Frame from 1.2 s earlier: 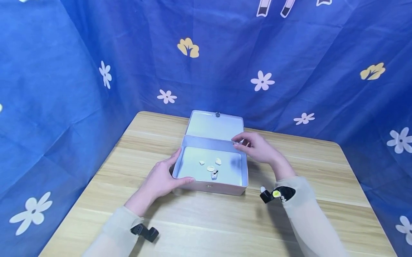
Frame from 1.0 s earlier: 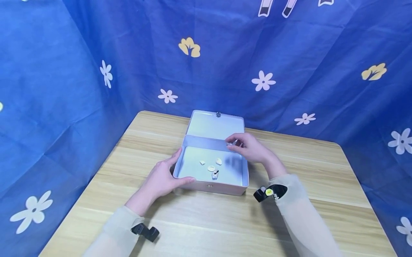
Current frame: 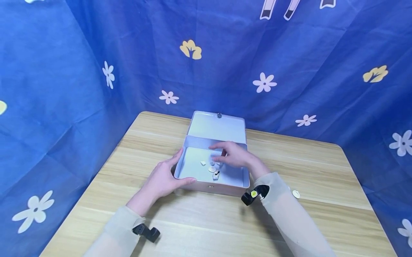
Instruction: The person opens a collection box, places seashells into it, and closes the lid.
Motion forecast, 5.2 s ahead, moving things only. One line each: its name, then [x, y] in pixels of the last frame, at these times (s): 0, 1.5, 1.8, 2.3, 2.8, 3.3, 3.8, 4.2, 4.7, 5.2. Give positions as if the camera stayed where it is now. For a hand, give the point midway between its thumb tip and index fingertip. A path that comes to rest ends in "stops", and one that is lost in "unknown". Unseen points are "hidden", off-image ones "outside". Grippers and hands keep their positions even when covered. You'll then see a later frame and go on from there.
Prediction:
small white seashell: [296, 193] [296, 193] [296, 193] [296, 193] [296, 193] [296, 193] [297, 194] [298, 193] [298, 182] [288, 164]
right hand: [200, 154] [225, 153] [238, 155] [260, 165] [278, 179] [284, 192] [284, 196] [285, 195] [286, 183] [275, 166]

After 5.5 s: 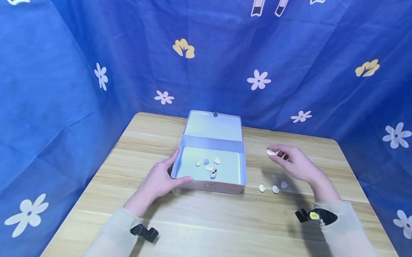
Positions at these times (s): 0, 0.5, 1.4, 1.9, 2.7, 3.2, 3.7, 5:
small white seashell: [271, 153] [249, 146] [223, 151] [219, 155] [214, 163] stops
right hand: [258, 154] [236, 147] [210, 154] [207, 157] [206, 154] [209, 154] [220, 154] [272, 180]

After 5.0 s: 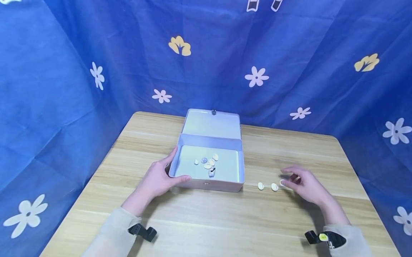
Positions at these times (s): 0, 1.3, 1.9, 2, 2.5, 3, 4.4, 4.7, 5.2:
small white seashell: [283, 183] [283, 185] [286, 182] [287, 181] [279, 177] [277, 176] [262, 160] [254, 156] [241, 151]
right hand: [271, 178] [271, 187] [277, 181] [277, 179] [267, 175] [265, 177] [247, 162] [239, 158] [226, 153]

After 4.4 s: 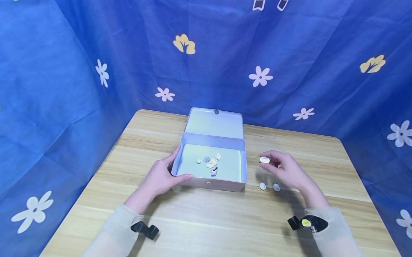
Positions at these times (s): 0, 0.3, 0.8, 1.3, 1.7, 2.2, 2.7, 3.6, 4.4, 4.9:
small white seashell: [265, 160] [257, 156] [244, 150] [235, 149] [230, 151] [227, 153] [225, 153] [221, 166] stops
right hand: [250, 162] [242, 157] [228, 152] [219, 151] [214, 154] [213, 155] [210, 155] [214, 154] [239, 160] [251, 170]

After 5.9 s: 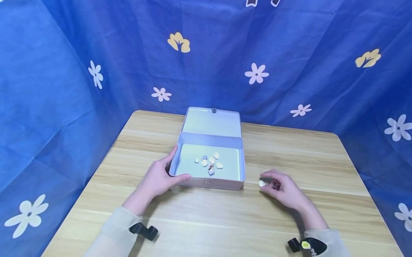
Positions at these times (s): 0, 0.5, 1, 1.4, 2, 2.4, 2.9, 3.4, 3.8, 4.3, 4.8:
small white seashell: [261, 183] [262, 184] [262, 183] [262, 180] [263, 163] [259, 156] [247, 152] [238, 152] [232, 154] [218, 174] [218, 174]
right hand: [250, 184] [250, 185] [248, 186] [249, 182] [249, 165] [245, 158] [233, 154] [223, 154] [217, 156] [216, 157] [221, 158]

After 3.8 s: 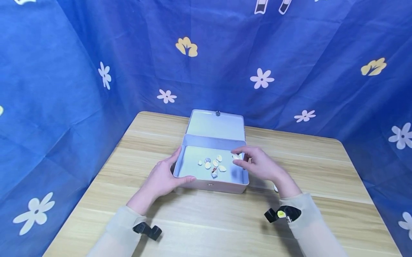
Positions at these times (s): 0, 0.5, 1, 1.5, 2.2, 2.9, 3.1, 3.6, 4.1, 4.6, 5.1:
small white seashell: [236, 157] [221, 177] stops
small white seashell: [276, 188] [276, 188] [276, 188] [276, 188] [276, 188] [276, 188] [276, 188] [278, 187] [278, 188] [281, 183] [280, 173]
right hand: [222, 159] [221, 160] [226, 161] [240, 162] [258, 170] [264, 183] [265, 186] [266, 188] [265, 189] [267, 184] [266, 174]

